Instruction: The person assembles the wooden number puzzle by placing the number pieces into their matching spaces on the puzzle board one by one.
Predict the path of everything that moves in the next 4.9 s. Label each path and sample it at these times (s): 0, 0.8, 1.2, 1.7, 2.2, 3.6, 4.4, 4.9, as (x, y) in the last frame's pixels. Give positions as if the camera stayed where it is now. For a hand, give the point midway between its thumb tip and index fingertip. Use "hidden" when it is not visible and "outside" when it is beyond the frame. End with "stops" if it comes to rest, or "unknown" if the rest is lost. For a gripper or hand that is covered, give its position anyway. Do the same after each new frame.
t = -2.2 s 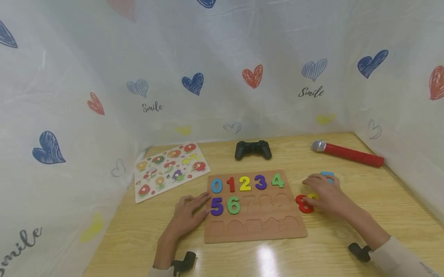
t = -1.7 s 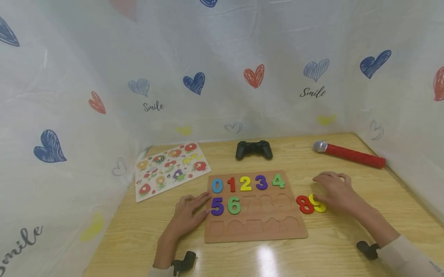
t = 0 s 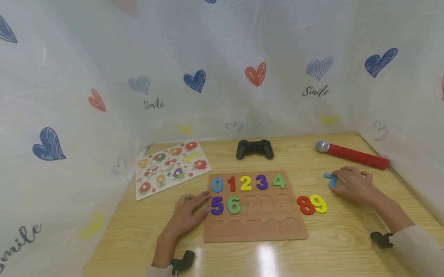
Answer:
blue number 7 piece: (332, 180) (326, 184) (324, 186) (317, 189) (309, 192) (287, 200) (273, 202) (263, 202)
right hand: (332, 183) (327, 188) (324, 191) (317, 194) (308, 197) (284, 205) (269, 207) (261, 207)

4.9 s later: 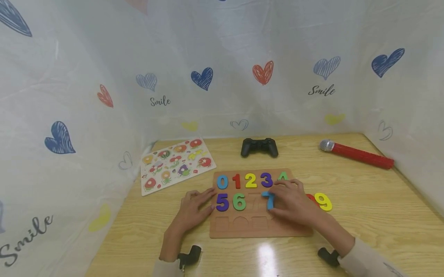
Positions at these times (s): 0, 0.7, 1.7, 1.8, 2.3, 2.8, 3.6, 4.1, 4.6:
blue number 7 piece: (269, 199) (261, 199) (255, 199) stops
right hand: (266, 204) (259, 203) (253, 203) (255, 203) (274, 206) (287, 205) (303, 206) stops

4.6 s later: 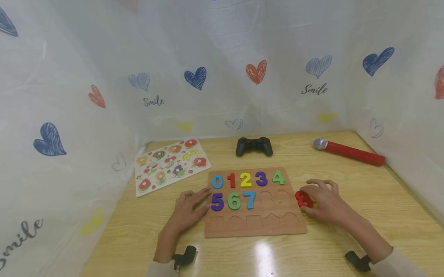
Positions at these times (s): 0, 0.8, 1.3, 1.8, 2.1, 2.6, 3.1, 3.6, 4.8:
red number 8 piece: (304, 199) (293, 199) (284, 199) (277, 199) (273, 199) (268, 199) stops
right hand: (300, 203) (289, 203) (280, 202) (272, 204) (268, 204) (264, 203) (263, 203) (278, 201) (307, 200)

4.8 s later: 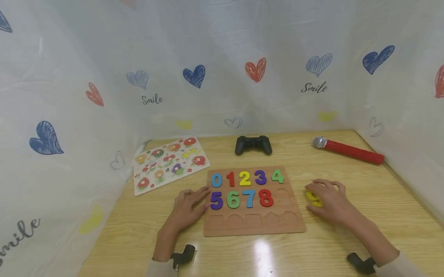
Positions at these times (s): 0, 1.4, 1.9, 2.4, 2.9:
yellow number 9 piece: (313, 198) (307, 196) (301, 196) (293, 196) (286, 195)
right hand: (306, 199) (304, 199) (298, 199) (291, 199) (283, 199)

